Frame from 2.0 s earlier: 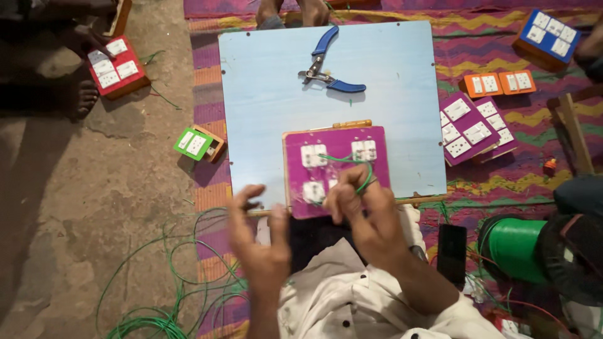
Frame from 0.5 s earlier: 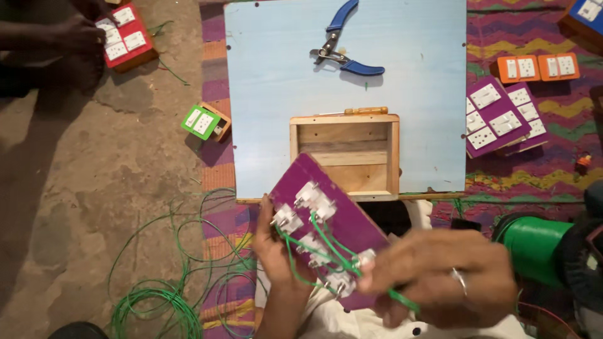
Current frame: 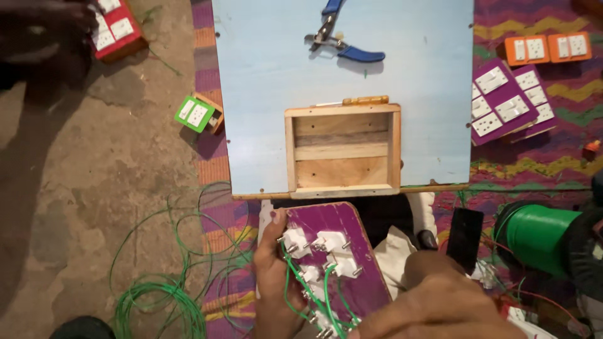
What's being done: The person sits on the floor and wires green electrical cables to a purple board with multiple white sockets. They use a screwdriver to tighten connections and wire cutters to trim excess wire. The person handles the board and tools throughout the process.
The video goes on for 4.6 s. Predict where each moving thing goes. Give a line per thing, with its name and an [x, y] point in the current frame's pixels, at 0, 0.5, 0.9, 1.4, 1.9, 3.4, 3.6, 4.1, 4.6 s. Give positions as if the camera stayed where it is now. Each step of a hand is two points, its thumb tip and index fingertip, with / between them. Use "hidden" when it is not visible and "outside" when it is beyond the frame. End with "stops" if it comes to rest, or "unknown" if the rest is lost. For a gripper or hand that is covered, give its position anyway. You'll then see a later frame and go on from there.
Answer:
purple socket board: [330, 268] [342, 278] [328, 270] [319, 268] [332, 263] [430, 134] [411, 138] [403, 144] [400, 145]
left hand: [280, 216]/[302, 209] [280, 227]/[305, 223] [256, 222]/[291, 230] [246, 225]/[286, 233] [251, 228]/[291, 227] [359, 176]/[367, 166] [353, 169]/[357, 159] [344, 171]/[347, 164] [350, 165]/[351, 163]
right hand: [397, 332]/[386, 325] outside outside outside outside [392, 183]/[462, 125] [382, 181]/[439, 128] [372, 184]/[428, 132] [368, 186]/[425, 132]

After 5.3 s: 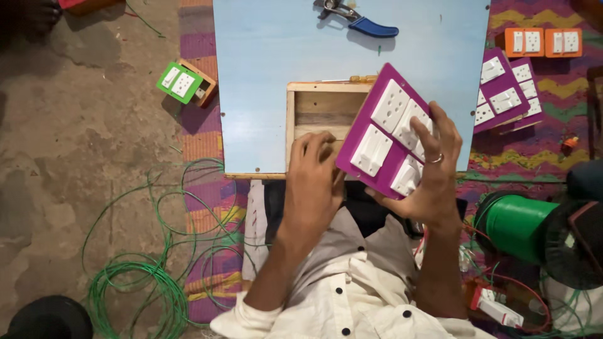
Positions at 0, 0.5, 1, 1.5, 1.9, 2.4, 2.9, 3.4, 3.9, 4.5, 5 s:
purple socket board: [388, 132] [343, 134] [345, 170] [134, 142] [105, 103] stops
wooden box with orange sides: [341, 128] [341, 128] [350, 142] [158, 141] [136, 116] stops
purple socket board: [497, 89] [497, 89] [497, 89] [497, 89] [497, 89] [507, 83] [549, 125] [504, 120] [431, 91] [337, 121] [347, 111]
wooden box with orange sides: hidden hidden hidden hidden hidden hidden [515, 122] [481, 116] [444, 89] [354, 119] [364, 111]
yellow-handled screwdriver: [356, 80] [356, 80] [356, 80] [356, 80] [356, 80] [356, 80] [405, 153] [408, 1] outside [477, 44] [477, 44]
blue-handled wire cutters: [349, 14] [349, 14] [349, 14] [349, 14] [349, 14] [349, 14] [349, 14] outside outside outside outside
left hand: [343, 167]/[344, 153] [337, 204]/[336, 205] [309, 177]/[275, 135] [114, 164]/[127, 147] [168, 137]/[175, 135] [226, 154]/[223, 152] [397, 171]/[407, 124] [395, 8]/outside outside [334, 89]/[318, 62] [347, 69]/[332, 57]
right hand: [365, 187]/[417, 118] [350, 206]/[343, 119] [333, 199]/[337, 170] [420, 153]/[463, 127] [499, 126]/[517, 118] [462, 121]/[519, 78] [530, 141]/[499, 127] [441, 164]/[520, 118] [379, 164]/[449, 110] [423, 149]/[434, 132] [333, 202]/[340, 178]

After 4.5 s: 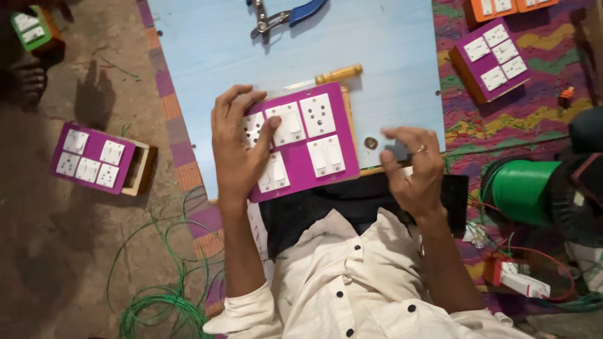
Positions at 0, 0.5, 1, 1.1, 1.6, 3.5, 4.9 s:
purple socket board: [294, 141] [306, 129] [308, 131] [311, 129] [317, 150] [308, 149] [308, 149]
wooden box with orange sides: [306, 138] [314, 128] [318, 128] [320, 127] [325, 147] hidden hidden
blue-handled wire cutters: [277, 14] [277, 14] [277, 14] [277, 14] [277, 14] hidden [367, 214]
long coiled green wire: [162, 306] [162, 306] [162, 306] [162, 306] [162, 306] [134, 338] outside
left hand: [280, 114]/[260, 93] [288, 94]/[273, 85] [291, 97]/[275, 86] [292, 97]/[276, 86] [292, 145]/[267, 99] [252, 265]/[246, 247] [343, 214]/[326, 220]
right hand: [382, 152]/[389, 134] [309, 218]/[310, 193] [482, 156]/[475, 163] [479, 158]/[471, 160] [363, 200]/[385, 132] unknown

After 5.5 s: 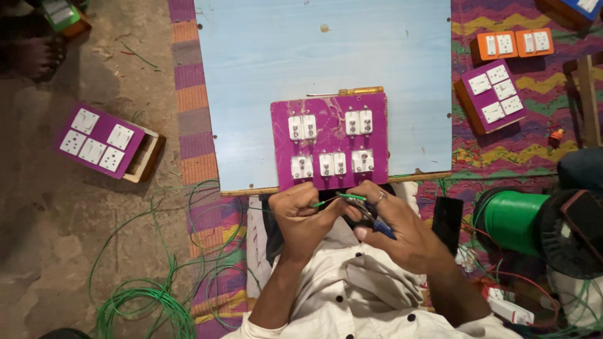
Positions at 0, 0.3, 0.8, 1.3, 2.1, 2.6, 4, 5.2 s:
yellow-handled screwdriver: [350, 92] [350, 92] [350, 92] [350, 92] [350, 92] [350, 92] hidden [395, 113]
blue-handled wire cutters: [369, 217] [359, 87] [337, 52] stops
long coiled green wire: [149, 301] [135, 322] [149, 297] [166, 287] [166, 301] [174, 287] [164, 292] [160, 287]
left hand: [348, 194]/[314, 213] [312, 178]/[311, 185] [379, 203]/[379, 201] [381, 215]/[375, 216] [355, 194]/[357, 191] [323, 177]/[328, 159] [338, 144]/[346, 119] [375, 129]/[370, 115]
right hand: [358, 233]/[350, 201] [345, 119]/[356, 68] [395, 197]/[388, 189] [388, 192]/[389, 191] [375, 177]/[380, 172] [389, 125]/[400, 134] [420, 111]/[418, 90] [408, 115]/[423, 94]

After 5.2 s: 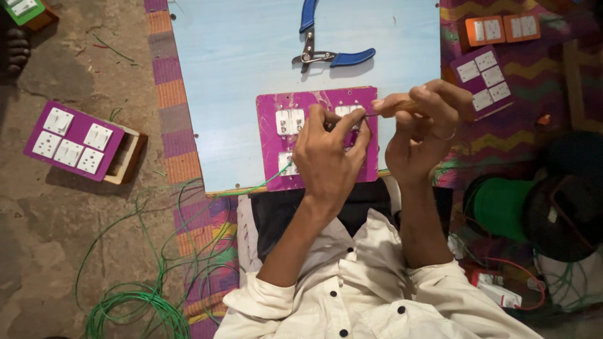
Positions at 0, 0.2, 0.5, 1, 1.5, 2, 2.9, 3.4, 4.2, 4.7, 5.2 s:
yellow-handled screwdriver: [386, 107] [384, 115] [383, 114] [381, 116] [380, 117] [303, 80] [300, 89] stops
blue-handled wire cutters: [321, 47] [321, 47] [321, 47] [321, 47] [321, 47] [317, 42] [329, 191] [341, 204] [359, 207] [388, 186] [386, 132]
long coiled green wire: [139, 306] [139, 309] [137, 305] [136, 306] [133, 304] [126, 310] [124, 308] [127, 315] [148, 309] [145, 314] [130, 315]
short green wire piece: hidden hidden hidden hidden hidden hidden hidden [311, 134] [311, 134] [321, 137] [356, 118]
left hand: [366, 123]/[360, 109] [363, 123]/[357, 110] [363, 125]/[356, 108] [363, 125]/[356, 109] [365, 127]/[357, 109] [312, 152]/[307, 134] [305, 166]/[296, 160] [318, 193]/[312, 182] [330, 215]/[322, 208] [316, 149]/[305, 149] [347, 121]/[340, 113]
right hand: [400, 109]/[415, 86] [392, 122]/[406, 100] [392, 119]/[402, 105] [387, 115]/[401, 91] [393, 120]/[402, 95] [322, 73]/[328, 48] [336, 198]/[311, 193] [328, 214]/[325, 198] [345, 210]/[357, 193] [362, 186]/[371, 169] [377, 139]/[386, 105]

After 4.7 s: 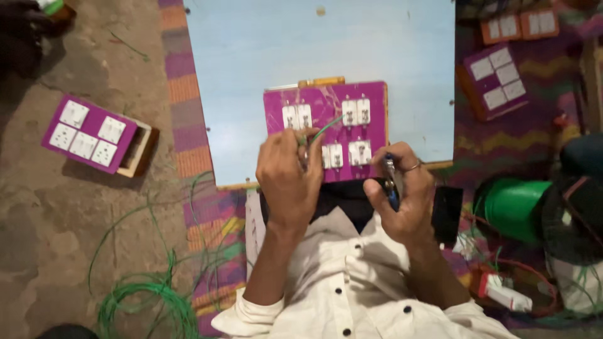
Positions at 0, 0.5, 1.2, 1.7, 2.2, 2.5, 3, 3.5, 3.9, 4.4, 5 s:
blue-handled wire cutters: [391, 179] [391, 124] [387, 132] [391, 126] [405, 122] [380, 30] [350, 50] stops
long coiled green wire: [149, 297] [134, 297] [128, 298] [131, 299] [134, 301] [137, 304] [139, 301] [133, 303] [136, 302] [132, 302] [128, 300]
short green wire piece: [325, 128] [361, 109] [372, 106] [379, 103] [368, 87] [366, 77] [369, 87] [381, 91] [389, 93] [375, 105] [371, 89]
left hand: [320, 140]/[309, 140] [352, 112]/[344, 104] [375, 120]/[339, 123] [377, 119]/[357, 109] [353, 105]/[347, 108] [305, 83]/[327, 111] [350, 102]/[335, 109] [357, 104]/[336, 114] [363, 108]/[340, 116] [377, 123]/[348, 115] [355, 116]/[344, 119]
right hand: [365, 179]/[375, 162] [381, 131]/[392, 97] [382, 147]/[378, 138] [388, 143]/[380, 127] [392, 136]/[401, 108] [362, 53]/[384, 6] [380, 88]/[370, 75] [409, 79]/[391, 65] [407, 59]/[425, 76] [372, 99]/[381, 94] [378, 98]/[367, 95]

